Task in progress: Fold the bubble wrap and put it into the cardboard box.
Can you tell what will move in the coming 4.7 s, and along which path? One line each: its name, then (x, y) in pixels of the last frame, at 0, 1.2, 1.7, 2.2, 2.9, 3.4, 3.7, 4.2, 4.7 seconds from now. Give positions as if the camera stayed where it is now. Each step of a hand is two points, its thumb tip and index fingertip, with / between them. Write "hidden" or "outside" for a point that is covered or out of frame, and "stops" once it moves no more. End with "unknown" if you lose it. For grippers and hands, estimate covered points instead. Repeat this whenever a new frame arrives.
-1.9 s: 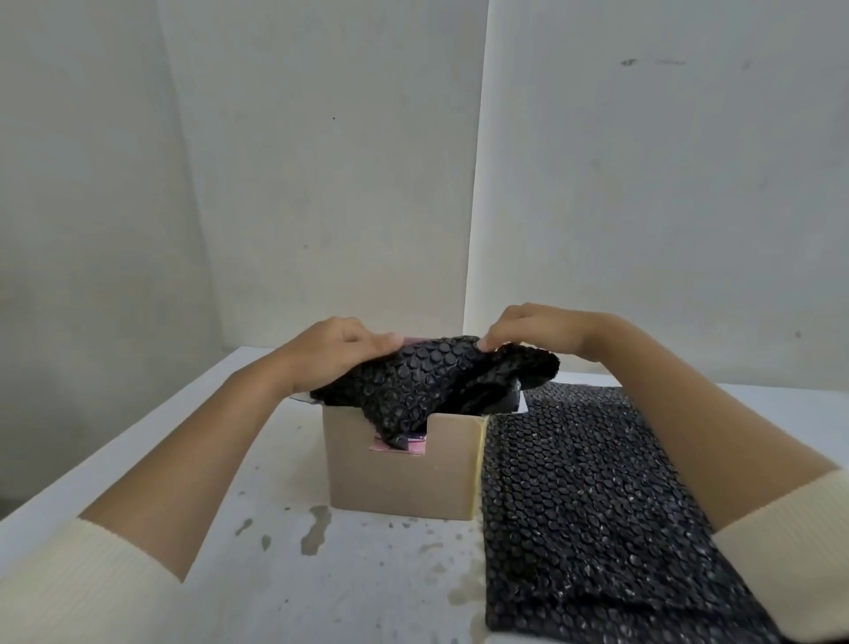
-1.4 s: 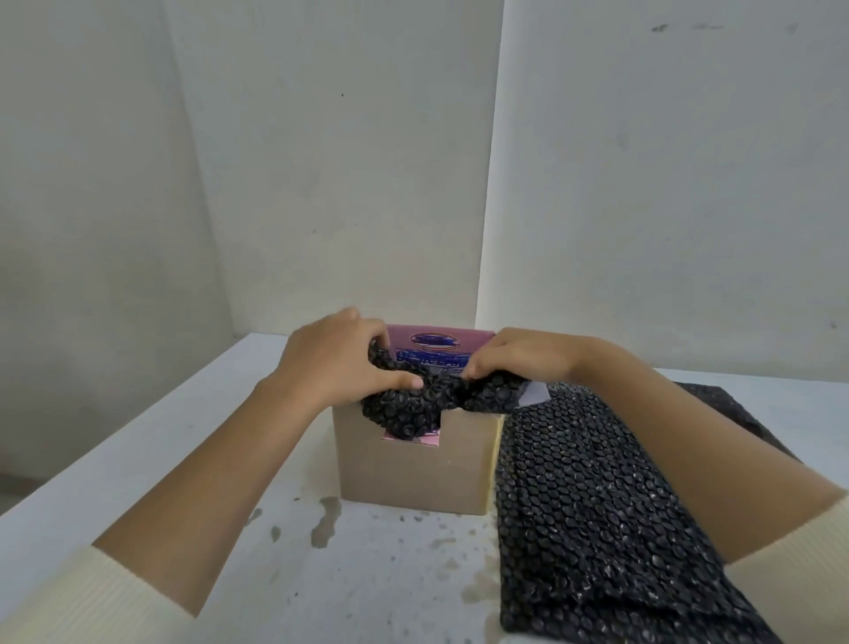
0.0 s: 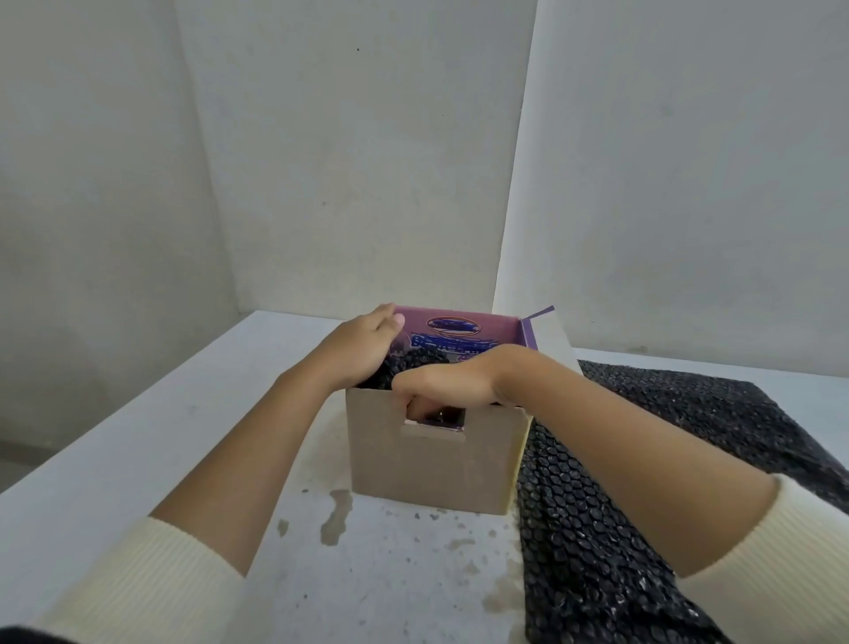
crumpled black bubble wrap: (414, 365) (421, 370) (419, 367) (421, 366) (420, 366) (411, 365) (417, 361) (431, 368) (431, 368)
left hand: (401, 313)/(397, 298) (394, 322)/(395, 298) (398, 323)/(401, 311) (401, 323)/(394, 296) (401, 321)/(398, 301) (400, 312)/(393, 294) (405, 312)/(394, 294) (418, 315)/(402, 289) (742, 394)/(742, 349)
right hand: (390, 402)/(404, 454) (504, 394)/(523, 411) (512, 406)/(512, 404) (510, 387)/(519, 402) (478, 392)/(476, 390) (442, 417)/(377, 402) (427, 433)/(380, 407) (485, 340)/(454, 312) (733, 421)/(713, 398)

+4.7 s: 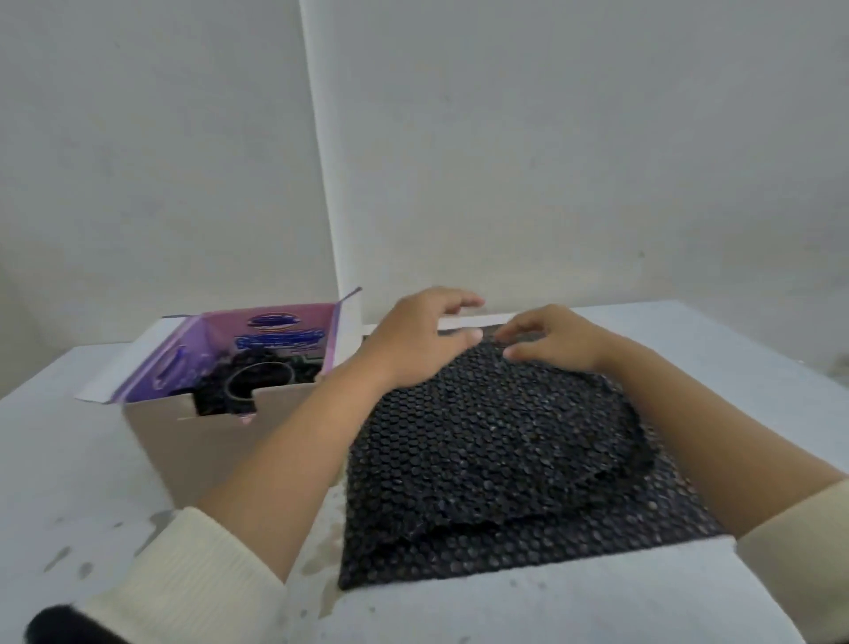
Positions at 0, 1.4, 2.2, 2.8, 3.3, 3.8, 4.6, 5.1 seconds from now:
ragged black bubble wrap sheet: (491, 438) (508, 413) (502, 397) (504, 415) (520, 383) (352, 230) (255, 330) (252, 341)
left hand: (481, 331)/(483, 295) (479, 373)/(462, 342) (407, 382)/(433, 374) (455, 425)/(441, 392) (477, 389)/(465, 365) (268, 226)/(280, 180) (183, 335)/(228, 292) (190, 324)/(232, 301)
right hand: (501, 355)/(491, 339) (571, 398)/(575, 343) (604, 400)/(595, 389) (570, 431)/(591, 398) (599, 384)/(617, 378) (438, 206)/(447, 180) (317, 314)/(281, 316) (294, 353)/(278, 338)

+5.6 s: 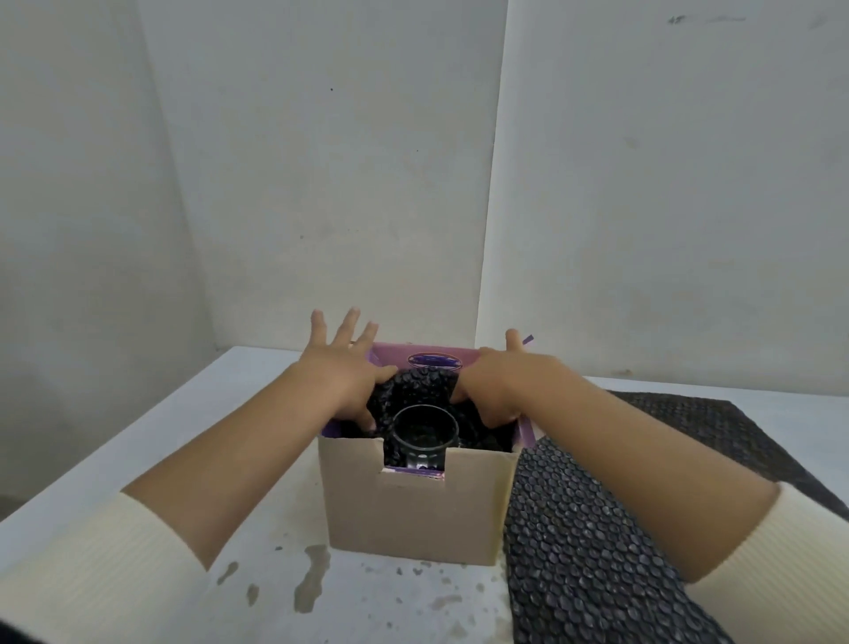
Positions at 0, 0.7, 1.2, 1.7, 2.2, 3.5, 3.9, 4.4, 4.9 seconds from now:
ragged black bubble wrap sheet: (424, 389) (430, 394) (401, 388) (393, 386) (424, 396) (394, 402) (379, 412) (381, 417) (410, 394)
left hand: (374, 425)/(399, 360) (367, 401)/(410, 382) (357, 358)/(381, 332) (363, 357)/(381, 334) (358, 360)/(380, 354) (361, 358)/(381, 353) (367, 358)/(379, 341) (382, 358)/(380, 332) (406, 424)/(385, 336)
right hand: (490, 404)/(458, 402) (490, 408)/(482, 419) (368, 445)/(363, 401) (359, 441)/(341, 439) (478, 389)/(446, 394) (374, 472)/(365, 411) (370, 443)/(371, 402) (360, 463)/(358, 410) (430, 476)/(419, 390)

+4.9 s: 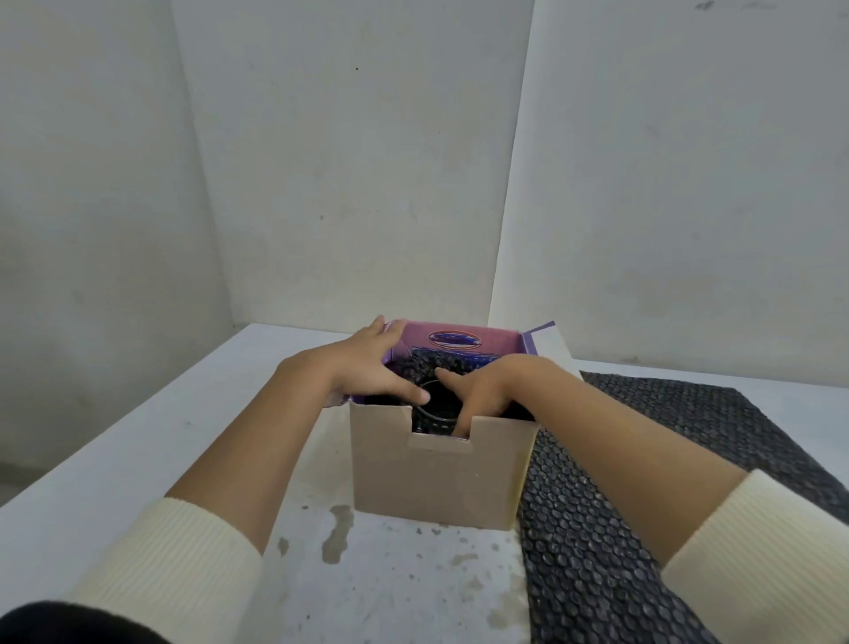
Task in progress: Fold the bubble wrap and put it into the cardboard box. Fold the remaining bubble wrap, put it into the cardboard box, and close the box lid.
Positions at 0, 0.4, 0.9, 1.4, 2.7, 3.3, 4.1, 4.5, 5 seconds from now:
ragged black bubble wrap sheet: (431, 367) (443, 369) (495, 376) stops
square black bubble wrap sheet: (663, 425) (663, 425) (663, 425) (663, 425) (740, 522) (823, 487) outside (841, 373) (743, 325)
left hand: (428, 394)/(405, 313) (409, 416)/(400, 318) (445, 372)/(423, 294) (743, 459)/(733, 398) (638, 421)/(622, 420) (750, 390)/(743, 386) outside (808, 294)/(816, 205) (653, 262)/(606, 161)
right hand: (448, 444)/(436, 366) (518, 416)/(518, 409) (519, 372)/(506, 326) (772, 492)/(754, 453) (802, 445)/(799, 458) outside outside/(829, 324) outside (797, 312)/outside

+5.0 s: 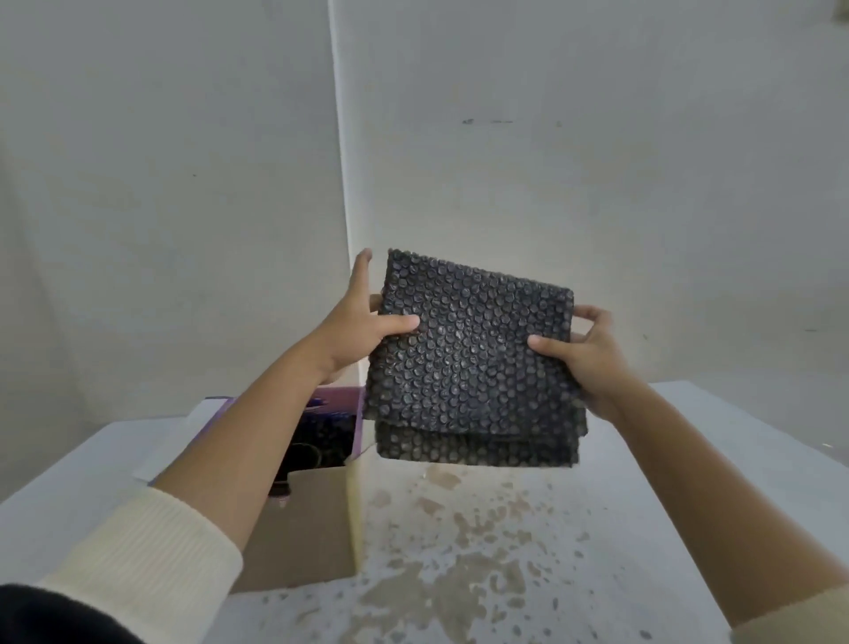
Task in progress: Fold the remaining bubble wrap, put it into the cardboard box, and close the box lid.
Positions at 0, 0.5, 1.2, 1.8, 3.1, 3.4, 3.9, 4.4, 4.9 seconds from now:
square black bubble wrap sheet: (475, 359) (299, 354) (289, 429) (299, 442) (295, 450) (287, 448) (279, 443) (281, 438) (272, 448)
left hand: (417, 319)/(378, 247) (249, 349)/(244, 290) (234, 466)/(253, 410) (244, 465)/(254, 455) (218, 467)/(231, 454) (221, 479)/(235, 465) (235, 409)/(245, 384) (233, 410)/(224, 385) (226, 409)/(231, 417)
right hand: (529, 341)/(564, 313) (347, 332)/(357, 295) (339, 442)/(339, 414) (356, 467)/(356, 436) (366, 451)/(362, 449) (331, 461)/(320, 448) (244, 512)/(245, 442) (238, 507)/(232, 437) (240, 501)/(282, 422)

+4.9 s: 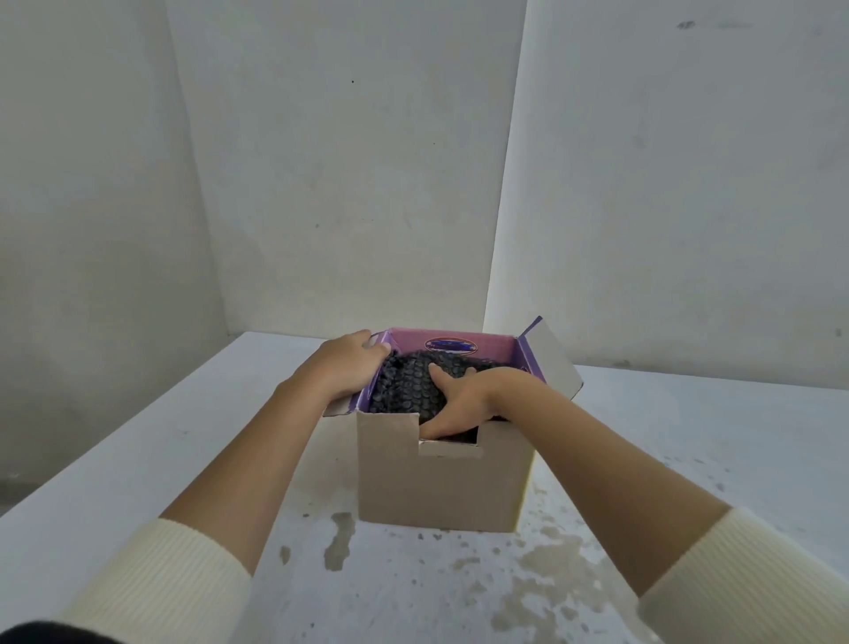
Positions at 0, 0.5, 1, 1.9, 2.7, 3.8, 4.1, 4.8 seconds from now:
square black bubble wrap sheet: (427, 388) (432, 382) (437, 384) (463, 387) (463, 387) hidden hidden hidden
cardboard box with purple interior: (446, 440) (446, 440) (451, 439) (457, 435) (465, 432) (461, 437) (459, 433) (455, 431)
left hand: (383, 340)/(380, 349) (390, 341)/(368, 323) (371, 323)/(378, 324) (415, 357)/(405, 305) (408, 345)/(425, 327) (396, 374)/(405, 390) (424, 397)/(407, 367) (459, 376)/(446, 346)
right hand: (404, 436)/(431, 362) (429, 413)/(440, 379) (446, 390)/(473, 396) (511, 363)/(511, 336) (550, 315)/(546, 274) (529, 407)/(526, 399) (533, 426)/(526, 409) (477, 433)/(471, 415)

